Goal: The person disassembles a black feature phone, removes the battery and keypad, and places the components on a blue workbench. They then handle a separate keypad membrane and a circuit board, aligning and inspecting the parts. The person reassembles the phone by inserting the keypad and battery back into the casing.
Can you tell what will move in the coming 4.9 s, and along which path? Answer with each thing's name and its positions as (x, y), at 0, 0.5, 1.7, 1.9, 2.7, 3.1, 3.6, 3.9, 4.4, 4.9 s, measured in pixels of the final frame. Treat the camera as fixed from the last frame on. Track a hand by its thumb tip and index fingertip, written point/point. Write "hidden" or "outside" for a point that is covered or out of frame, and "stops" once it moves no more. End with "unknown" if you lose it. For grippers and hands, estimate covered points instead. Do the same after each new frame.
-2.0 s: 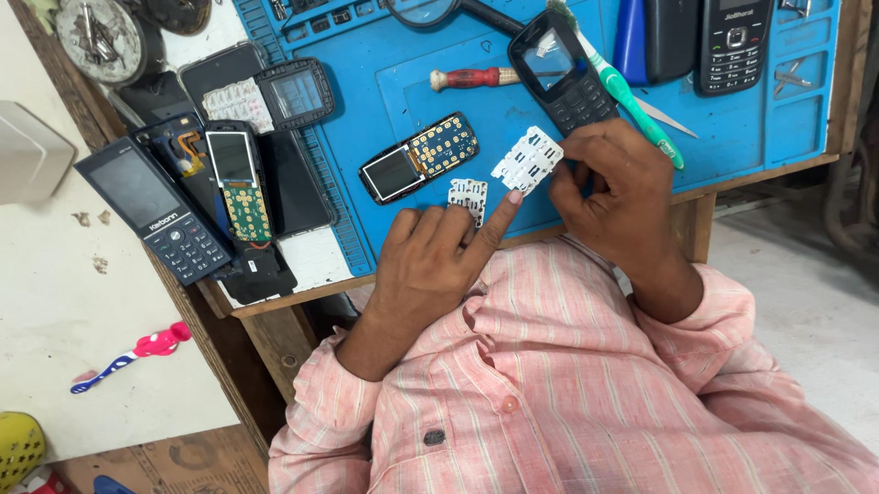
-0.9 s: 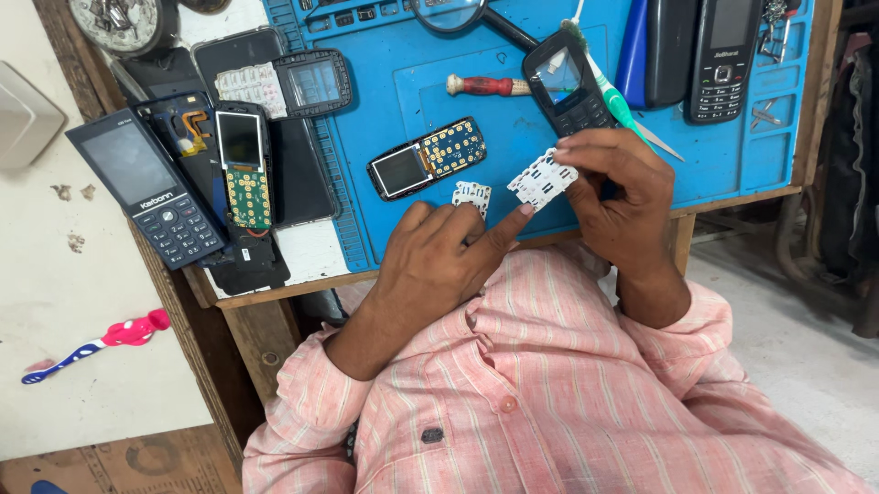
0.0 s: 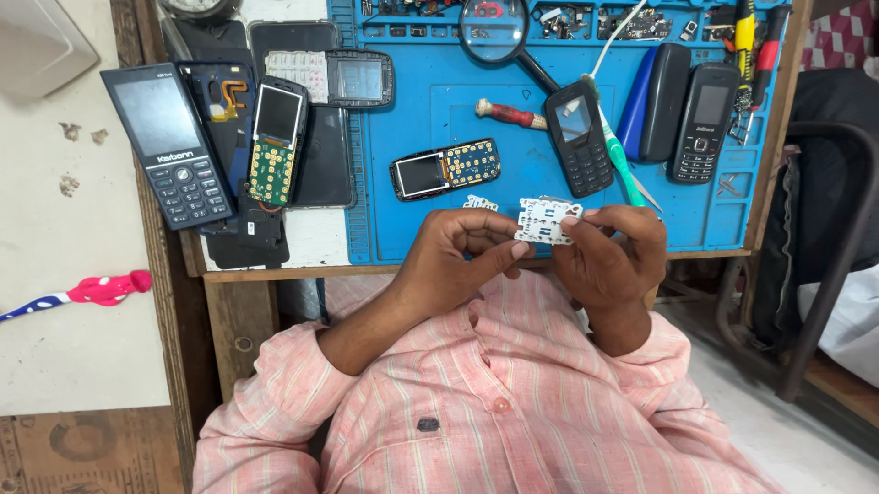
white keypad dome membrane with silvery back: (547, 221) (544, 224) (539, 221) (539, 220) (532, 217) (553, 189) (490, 165) (483, 164) stops
left hand: (522, 249)/(524, 239) (522, 251)/(518, 244) (510, 238)/(512, 232) (510, 238)/(512, 232) (504, 230)/(510, 228) (470, 224)/(461, 175) (455, 201)/(456, 141) (456, 200)/(457, 149) stops
right hand: (559, 214)/(570, 223) (553, 221)/(567, 231) (555, 226)/(587, 242) (555, 226)/(577, 240) (548, 233)/(559, 240) (577, 189)/(590, 185) (515, 163)/(520, 135) (507, 165)/(514, 139) (508, 164)/(517, 145) (510, 163)/(522, 147)

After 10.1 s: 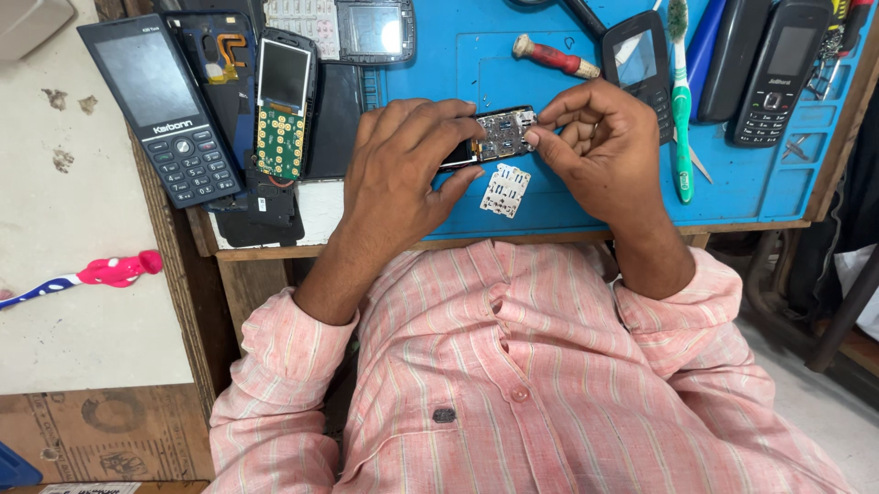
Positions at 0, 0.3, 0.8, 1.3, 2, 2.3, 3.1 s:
white keypad dome membrane with silvery back: (507, 133) (506, 135) (505, 135) (504, 136) (506, 135) (507, 134) (543, 128)
left hand: (483, 174)/(477, 133) (479, 174)/(476, 130) (478, 171)/(477, 125) (478, 171)/(473, 114) (477, 173)/(473, 115) (477, 175)/(473, 113) (485, 179)/(480, 104)
right hand: (532, 132)/(545, 116) (532, 134)/(545, 119) (531, 134)/(544, 122) (530, 136)/(541, 123) (533, 136)/(543, 124) (536, 137)/(547, 123) (573, 138)/(594, 99)

